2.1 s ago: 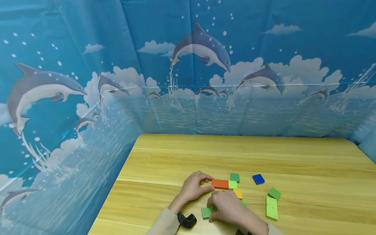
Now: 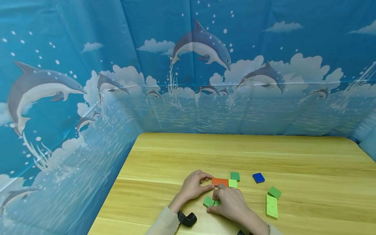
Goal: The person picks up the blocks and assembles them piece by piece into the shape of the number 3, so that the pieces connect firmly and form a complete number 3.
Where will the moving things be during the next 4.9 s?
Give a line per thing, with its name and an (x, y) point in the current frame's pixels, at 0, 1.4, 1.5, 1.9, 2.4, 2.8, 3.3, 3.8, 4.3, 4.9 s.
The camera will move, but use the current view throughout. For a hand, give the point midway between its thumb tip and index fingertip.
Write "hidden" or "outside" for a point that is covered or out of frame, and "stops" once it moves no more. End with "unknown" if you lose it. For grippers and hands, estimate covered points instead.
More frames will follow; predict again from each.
right hand: (216, 207) (216, 207) (216, 207) (217, 207) (217, 208) (217, 208) (218, 204) (252, 176) (263, 177) (260, 180)

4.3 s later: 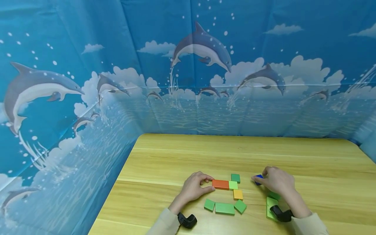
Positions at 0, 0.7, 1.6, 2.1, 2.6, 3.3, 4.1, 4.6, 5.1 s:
blue square block: (258, 179) (257, 180) (247, 171) (242, 168) (238, 168) (234, 168) stops
right hand: (264, 178) (261, 181) (252, 172) (247, 169) (246, 169) (241, 168) stops

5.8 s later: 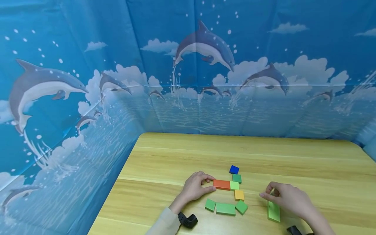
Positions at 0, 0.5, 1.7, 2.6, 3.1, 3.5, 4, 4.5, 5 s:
light green rectangular block: (274, 210) (274, 210) (263, 202) (255, 182) (252, 171) (245, 161) (235, 156) (225, 156) (222, 159)
right hand: (269, 195) (280, 211) (271, 209) (263, 189) (261, 176) (254, 166) (243, 158) (233, 158) (230, 159)

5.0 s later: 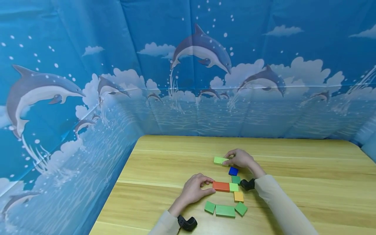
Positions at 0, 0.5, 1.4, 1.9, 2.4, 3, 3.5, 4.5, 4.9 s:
green square block: hidden hidden hidden hidden hidden hidden (276, 197) (261, 179) (247, 163)
right hand: (229, 161) (229, 163) (230, 165) (230, 165) (230, 165) (244, 162) (280, 189) (269, 181) (254, 166)

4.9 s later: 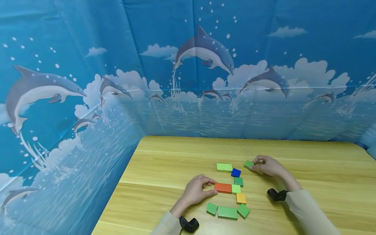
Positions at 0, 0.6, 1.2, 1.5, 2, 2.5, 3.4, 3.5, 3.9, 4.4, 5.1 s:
green square block: (249, 164) (230, 156) (217, 155) (212, 157) (211, 160) (211, 161) (212, 166) stops
right hand: (257, 167) (237, 157) (224, 155) (220, 156) (219, 160) (218, 159) (218, 164) stops

